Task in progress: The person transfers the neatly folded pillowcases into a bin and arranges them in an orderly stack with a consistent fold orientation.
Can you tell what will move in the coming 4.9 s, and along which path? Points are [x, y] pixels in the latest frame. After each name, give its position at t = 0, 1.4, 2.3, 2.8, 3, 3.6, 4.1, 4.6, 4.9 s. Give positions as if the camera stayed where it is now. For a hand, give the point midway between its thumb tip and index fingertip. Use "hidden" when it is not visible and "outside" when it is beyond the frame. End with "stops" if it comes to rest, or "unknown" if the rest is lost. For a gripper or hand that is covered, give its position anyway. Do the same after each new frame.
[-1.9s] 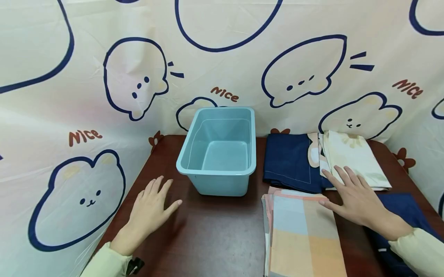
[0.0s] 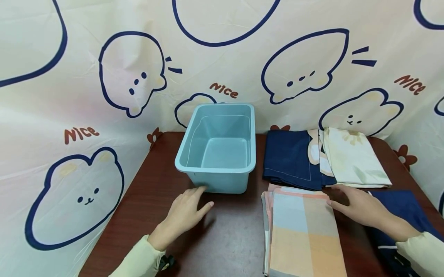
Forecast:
left hand: [205, 195] [245, 207] [259, 207] [259, 207] [259, 207] [258, 207] [266, 213] [273, 216] [269, 223]
right hand: [325, 196] [326, 198] [325, 204] [320, 209] [318, 210] [322, 217] stops

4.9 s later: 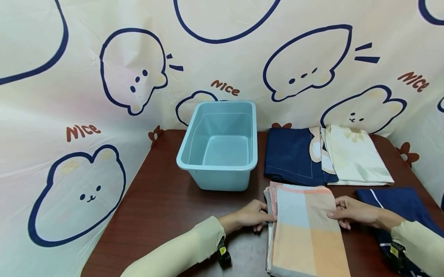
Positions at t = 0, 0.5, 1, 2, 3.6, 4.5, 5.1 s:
folded pastel plaid pillowcase: [307, 227] [307, 228] [307, 229] [307, 228] [313, 214] [315, 200] [317, 191]
left hand: [270, 221] [272, 216] [272, 212] [272, 211] [279, 194] [281, 183] [282, 175]
right hand: [326, 216] [327, 220] [326, 219] [324, 217] [329, 198] [334, 178] [336, 172]

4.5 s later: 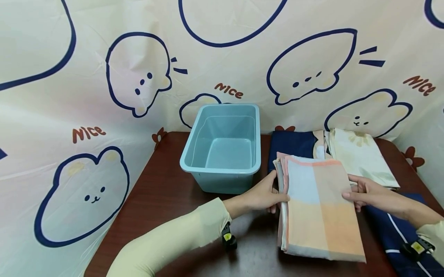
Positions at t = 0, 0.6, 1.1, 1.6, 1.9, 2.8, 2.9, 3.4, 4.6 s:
folded pastel plaid pillowcase: [318, 204] [320, 195] [320, 190] [319, 186] [318, 184] [309, 173] [306, 172] [294, 167] [272, 155]
left hand: [284, 186] [286, 178] [285, 172] [285, 167] [284, 163] [272, 156] [270, 154] [260, 148] [240, 134]
right hand: [338, 182] [339, 176] [340, 170] [338, 167] [338, 164] [328, 152] [326, 151] [315, 145] [294, 135]

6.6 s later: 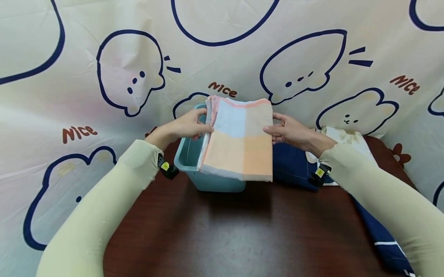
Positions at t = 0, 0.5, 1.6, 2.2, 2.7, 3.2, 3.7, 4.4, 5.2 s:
folded pastel plaid pillowcase: [239, 137] [231, 132] [220, 124] [220, 131] [220, 135] [220, 137] [220, 138] [220, 140] [228, 155]
left hand: [209, 123] [204, 119] [194, 110] [195, 119] [194, 125] [194, 127] [195, 129] [195, 132] [196, 133]
right hand: [259, 121] [253, 118] [241, 112] [238, 118] [237, 122] [239, 122] [240, 122] [238, 124] [235, 126]

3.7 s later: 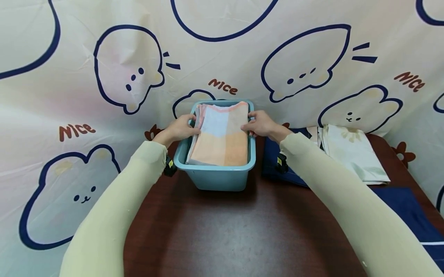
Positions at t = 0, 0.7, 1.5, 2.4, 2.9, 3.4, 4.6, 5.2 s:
folded pastel plaid pillowcase: [221, 136] [221, 139] [230, 153] stops
left hand: [195, 127] [195, 130] [196, 131] [196, 128] [195, 124] [197, 124] [206, 133] [217, 140]
right hand: [240, 120] [239, 122] [236, 124] [236, 123] [238, 123] [242, 126] [263, 138] [273, 144]

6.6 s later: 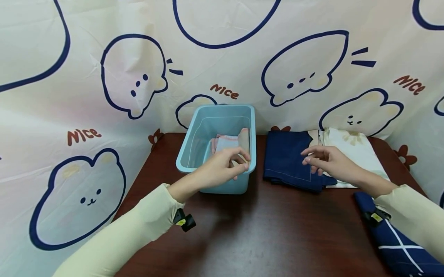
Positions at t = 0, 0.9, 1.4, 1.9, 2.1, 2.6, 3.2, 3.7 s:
left hand: [245, 163] [268, 176] [280, 184] [283, 189] [284, 188] [282, 185] [276, 182] [275, 177]
right hand: [299, 156] [307, 157] [309, 159] [312, 161] [314, 159] [316, 159] [318, 160] [321, 161]

